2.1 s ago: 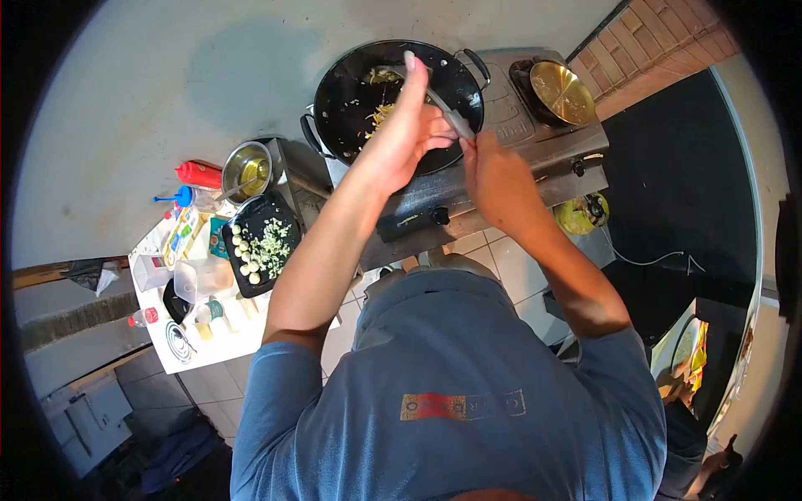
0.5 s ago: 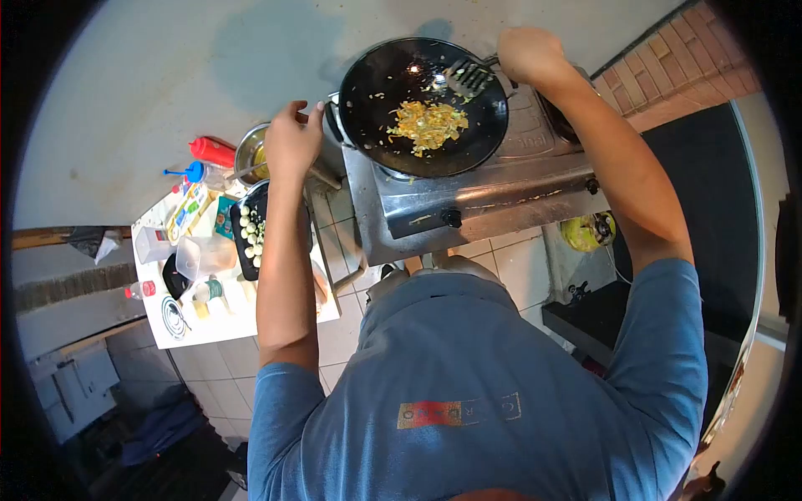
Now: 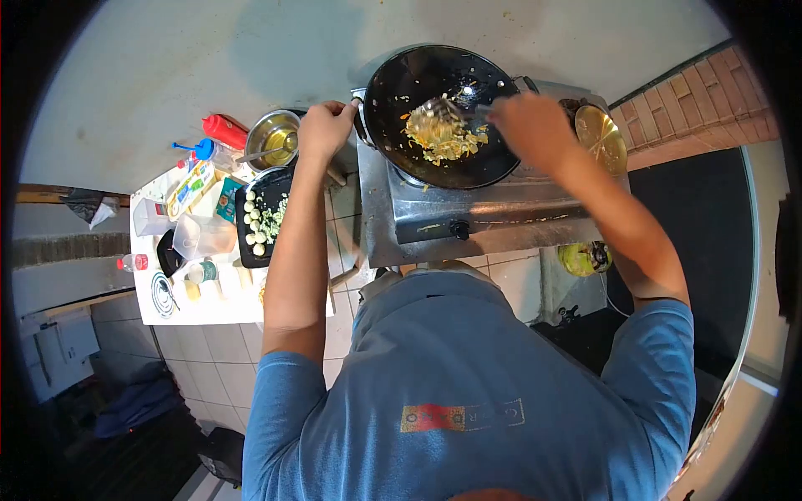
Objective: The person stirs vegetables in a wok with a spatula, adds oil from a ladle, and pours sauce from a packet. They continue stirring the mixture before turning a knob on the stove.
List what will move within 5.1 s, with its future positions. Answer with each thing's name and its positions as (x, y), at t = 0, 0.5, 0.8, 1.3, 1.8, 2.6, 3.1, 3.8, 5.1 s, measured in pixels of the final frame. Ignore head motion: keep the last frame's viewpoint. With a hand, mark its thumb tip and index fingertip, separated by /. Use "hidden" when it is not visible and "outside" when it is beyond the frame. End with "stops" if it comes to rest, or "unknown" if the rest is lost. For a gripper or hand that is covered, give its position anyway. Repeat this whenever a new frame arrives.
slotted metal spatula with gray handle: (461, 111) (475, 91) (449, 96) (518, 84) (476, 97) (496, 121) (468, 142) (501, 128) (487, 64)
right hand: (503, 111)/(510, 113) (507, 80)/(510, 80) (488, 81)/(493, 78) (539, 81)/(536, 80) (498, 96)/(508, 97) (543, 129)/(533, 120) (522, 158)/(509, 140) (547, 142)/(541, 127) (507, 55)/(506, 49)

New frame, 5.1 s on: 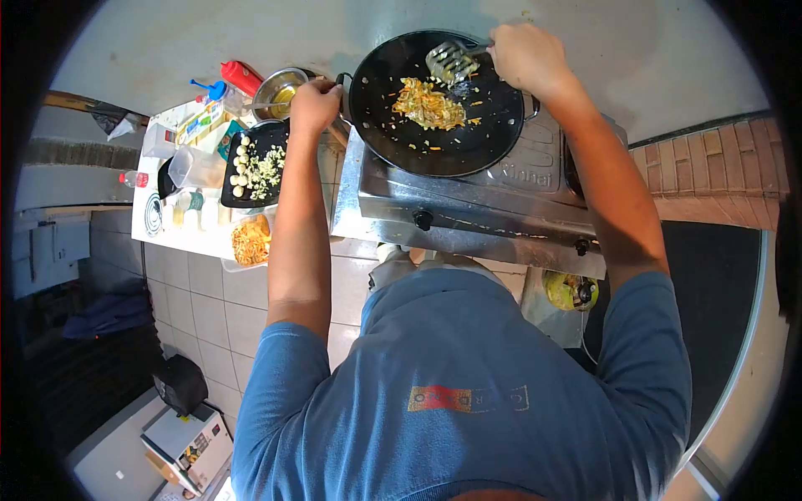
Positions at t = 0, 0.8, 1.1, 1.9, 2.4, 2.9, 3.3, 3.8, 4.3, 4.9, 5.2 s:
slotted metal spatula with gray handle: (471, 53) (443, 83) (451, 81) (447, 87) (502, 80) (480, 57) (449, 40) (481, 45) (463, 86) (432, 73) (436, 96)
right hand: (493, 45)/(497, 41) (482, 66)/(485, 63) (484, 89)/(489, 87) (474, 101)/(479, 103) (522, 87)/(526, 84) (497, 60)/(499, 59) (474, 41)/(472, 38) (507, 41)/(507, 38) (499, 62)/(503, 59) (460, 80)/(474, 84) (464, 123)/(469, 124)

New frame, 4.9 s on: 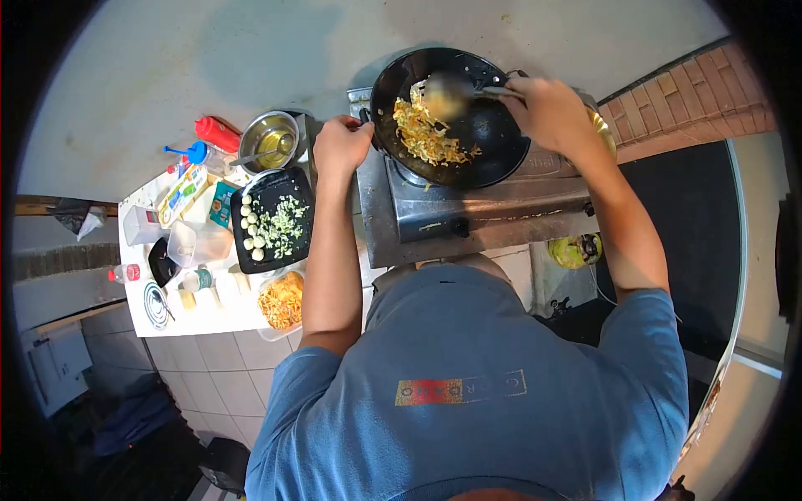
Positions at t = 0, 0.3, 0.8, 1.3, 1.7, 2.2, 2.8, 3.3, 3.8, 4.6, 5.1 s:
slotted metal spatula with gray handle: (474, 93) (478, 114) (477, 123) (493, 136) (507, 102) (520, 105) (509, 93) (485, 95) (468, 75) (506, 80) (481, 117)
right hand: (505, 97)/(513, 98) (511, 135)/(514, 134) (531, 150)/(523, 131) (550, 146)/(534, 129) (544, 117)/(543, 112) (539, 82)/(548, 83) (522, 77)/(528, 74) (516, 94)/(517, 93) (498, 72)/(491, 66) (530, 82)/(536, 82) (521, 123)/(524, 119)

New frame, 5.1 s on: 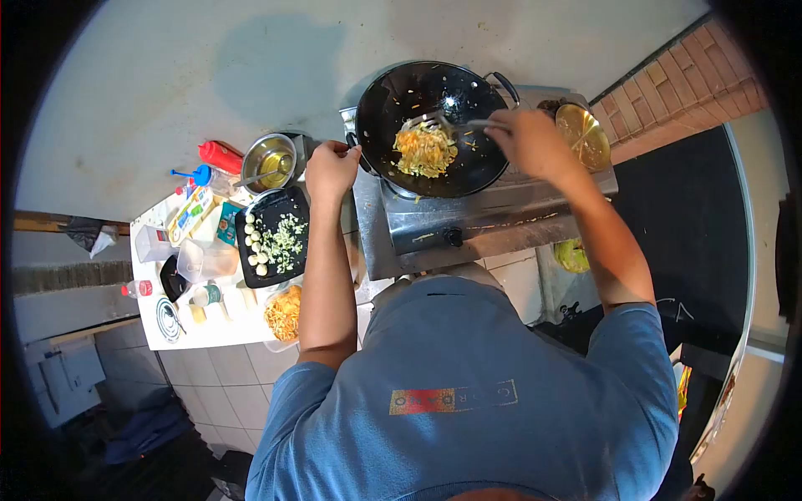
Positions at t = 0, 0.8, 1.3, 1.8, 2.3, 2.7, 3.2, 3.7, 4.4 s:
slotted metal spatula with gray handle: (455, 127) (474, 116) (468, 130) (479, 93) (451, 120) (449, 134) (436, 120) (459, 124) (455, 84)
right hand: (494, 128)/(498, 124) (498, 107)/(503, 104) (497, 129)/(503, 127) (501, 89)/(503, 87) (483, 106)/(484, 102) (483, 128)/(490, 129) (464, 131)/(464, 129) (494, 139)/(490, 133) (479, 70)/(483, 67)

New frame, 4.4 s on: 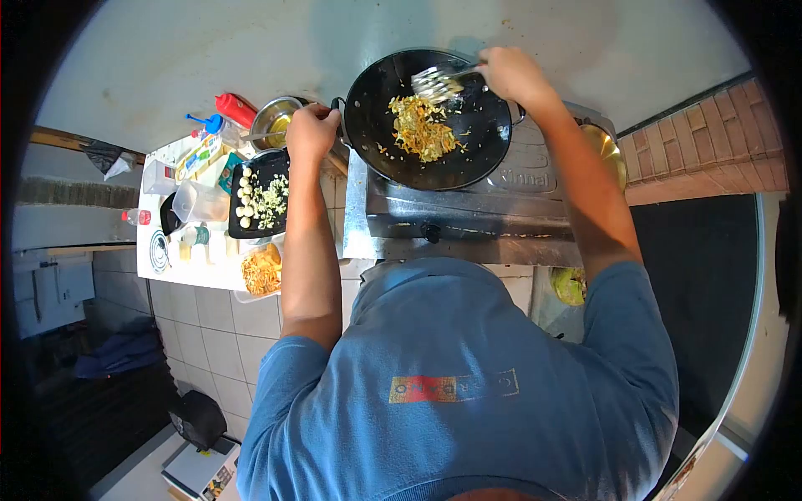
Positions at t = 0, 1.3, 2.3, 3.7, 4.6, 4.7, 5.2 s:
slotted metal spatula with gray handle: (457, 75) (415, 74) (460, 119) (426, 136) (467, 136) (458, 134) (469, 110)
right hand: (486, 65)/(492, 63) (447, 70)/(442, 60) (491, 97)/(499, 96) (465, 171)/(471, 161) (511, 142)/(518, 140) (499, 147)/(505, 146) (493, 117)/(501, 118)

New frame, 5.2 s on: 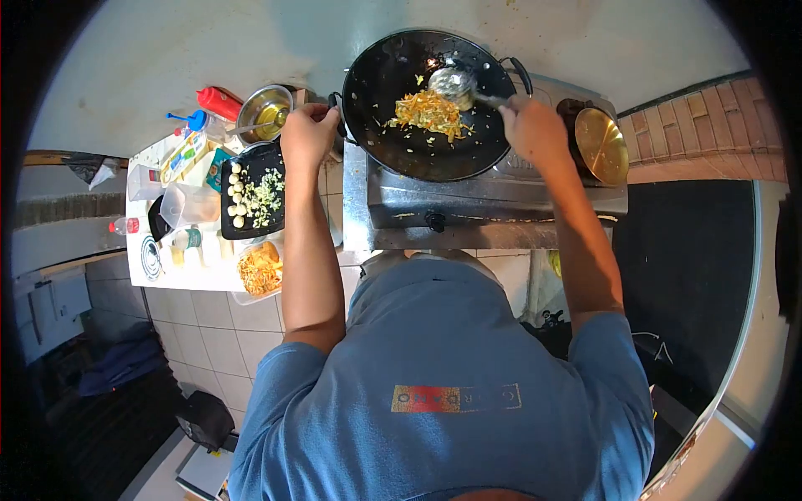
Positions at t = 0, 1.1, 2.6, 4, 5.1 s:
slotted metal spatula with gray handle: (477, 96) (458, 105) (463, 100) (464, 101) (453, 108)
right hand: (504, 104)/(512, 104) (503, 121)/(507, 120) (503, 106)/(504, 100) (498, 112)/(502, 104) (499, 117)/(494, 104)

